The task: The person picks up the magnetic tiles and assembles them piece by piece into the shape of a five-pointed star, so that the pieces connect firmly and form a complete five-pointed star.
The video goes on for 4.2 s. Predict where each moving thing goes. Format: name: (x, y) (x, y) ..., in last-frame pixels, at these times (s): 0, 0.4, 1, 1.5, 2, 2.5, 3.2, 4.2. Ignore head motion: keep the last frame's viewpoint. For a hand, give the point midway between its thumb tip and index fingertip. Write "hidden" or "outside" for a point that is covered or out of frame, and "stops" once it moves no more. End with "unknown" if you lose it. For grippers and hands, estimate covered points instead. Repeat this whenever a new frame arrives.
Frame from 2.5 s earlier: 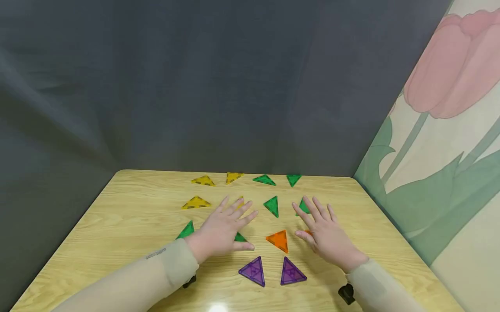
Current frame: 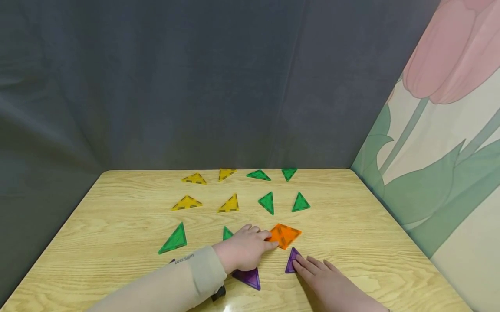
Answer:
purple triangular tile: (295, 263) (300, 245) (301, 238) (300, 243) stops
purple triangular tile: (250, 277) (250, 277) (250, 277) (246, 273) (271, 256) (271, 253) stops
purple triangular tile: (173, 261) (173, 261) (173, 261) hidden hidden hidden (171, 275) (313, 278)
left hand: (276, 250) (277, 249) (275, 248) (272, 246) (273, 247) (265, 240) (174, 298) (308, 293)
right hand: (298, 288) (308, 258) (298, 256) (256, 302) (271, 283) (271, 278) (316, 248) (318, 251)

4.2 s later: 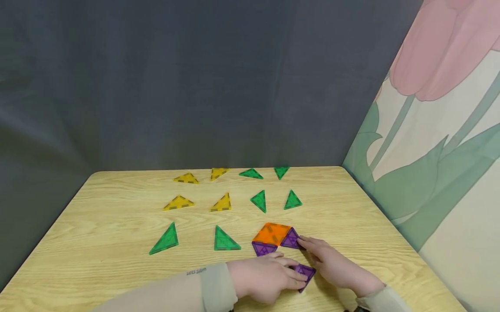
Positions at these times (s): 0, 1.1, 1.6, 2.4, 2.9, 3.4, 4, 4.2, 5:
purple triangular tile: (305, 275) (290, 253) stops
green triangular tile: (167, 239) (167, 239) (169, 237) (176, 239) (175, 242) (176, 241) (186, 242) stops
green triangular tile: (223, 241) (223, 241) (212, 239) (202, 243) (204, 251) (208, 246) (201, 239) stops
left hand: (299, 289) (243, 220) (171, 245) (180, 251) (179, 250) (188, 252) (187, 249) (191, 250) (188, 237)
right hand: (310, 248) (294, 237) (226, 245) (217, 264) (219, 264) (215, 274) (217, 249) (213, 247) (216, 233)

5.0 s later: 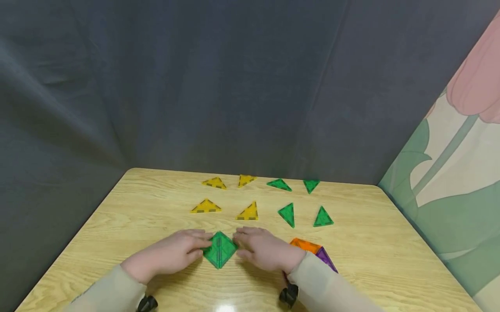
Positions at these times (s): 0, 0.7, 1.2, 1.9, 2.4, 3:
yellow triangular tile: (206, 207) (216, 207) (217, 210) (215, 213) stops
yellow triangular tile: (250, 212) (237, 212) (234, 214) (229, 216) stops
green triangular tile: (323, 218) (323, 218) (323, 218) (323, 218) (313, 218) (302, 219)
left hand: (213, 243) (213, 211) (219, 216) (238, 210) (282, 219) (285, 224)
right hand: (242, 242) (242, 227) unknown

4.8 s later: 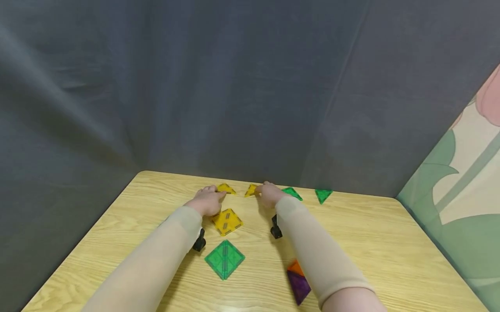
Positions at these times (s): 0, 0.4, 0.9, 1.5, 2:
yellow triangular tile: (226, 189) (226, 189) (230, 191) (236, 192) hidden
left hand: (230, 197) (232, 198) (236, 200) (241, 202) unknown
right hand: (263, 195) (265, 198) (261, 198) (248, 199) unknown

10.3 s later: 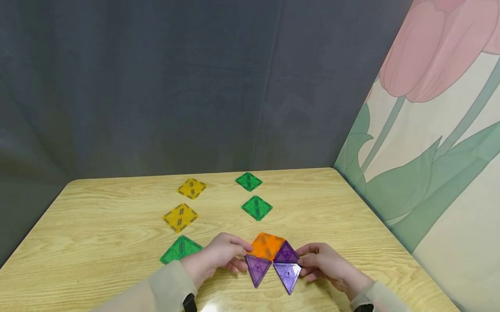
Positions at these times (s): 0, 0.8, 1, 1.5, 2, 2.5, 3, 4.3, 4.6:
orange triangular tile: (260, 248) (261, 251) (262, 249) (258, 248) (254, 248) (251, 249) (250, 250) (238, 267) (238, 267)
orange triangular tile: (273, 244) (274, 245) (274, 243) (272, 242) (269, 242) (265, 244) (264, 245) (256, 249) (256, 249)
purple triangular tile: (286, 254) (287, 254) (288, 253) (285, 252) (282, 253) (280, 255) (279, 255) (271, 254) (271, 254)
purple triangular tile: (258, 269) (260, 272) (261, 271) (257, 270) (252, 270) (252, 271) (254, 270) (251, 277) (251, 277)
purple triangular tile: (288, 276) (289, 277) (289, 276) (286, 275) (282, 275) (278, 276) (276, 274) stops
left hand: (256, 252) (257, 252) (257, 252) (253, 248) (250, 250) (247, 254) (247, 257) (219, 244) (163, 232)
right hand: (301, 260) (301, 261) (302, 261) (299, 260) (297, 261) (294, 263) (292, 264) (294, 234) (255, 231)

